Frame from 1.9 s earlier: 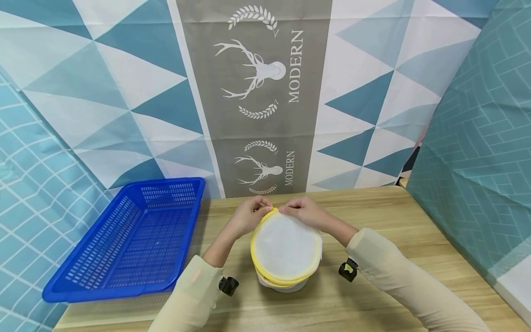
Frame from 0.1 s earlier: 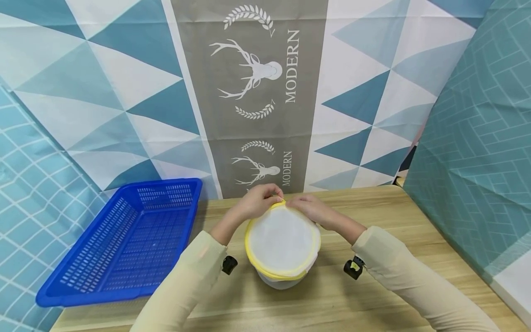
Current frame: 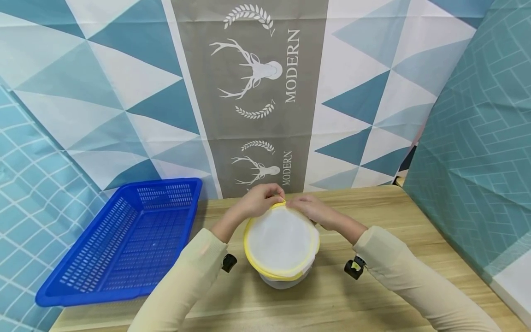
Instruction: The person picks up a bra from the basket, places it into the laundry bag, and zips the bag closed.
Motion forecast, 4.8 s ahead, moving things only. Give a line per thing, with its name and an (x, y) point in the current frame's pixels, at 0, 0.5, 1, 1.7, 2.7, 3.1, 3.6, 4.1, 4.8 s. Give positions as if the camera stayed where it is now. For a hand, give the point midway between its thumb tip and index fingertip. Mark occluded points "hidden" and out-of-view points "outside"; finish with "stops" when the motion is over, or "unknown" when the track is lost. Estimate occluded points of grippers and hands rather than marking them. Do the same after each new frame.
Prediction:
right hand: (281, 208) (284, 208) (287, 208) (288, 210) (292, 210) (294, 217) (295, 212) (288, 203) (289, 206)

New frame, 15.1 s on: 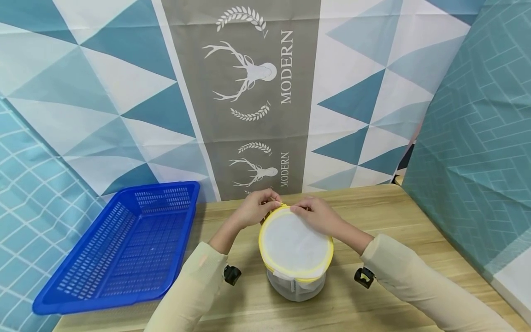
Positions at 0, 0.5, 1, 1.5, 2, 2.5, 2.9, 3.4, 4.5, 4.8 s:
right hand: (286, 211) (285, 211) (283, 213) (285, 213) (279, 212) (283, 213) (279, 213) (279, 215) stops

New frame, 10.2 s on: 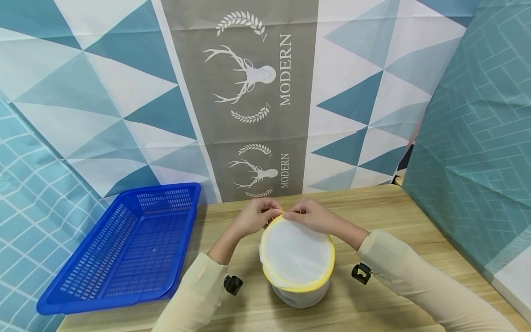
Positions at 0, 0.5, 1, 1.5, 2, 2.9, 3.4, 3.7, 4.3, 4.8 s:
right hand: (280, 219) (281, 220) (282, 220) (281, 220) (283, 221) (286, 219) (288, 218) (292, 220) stops

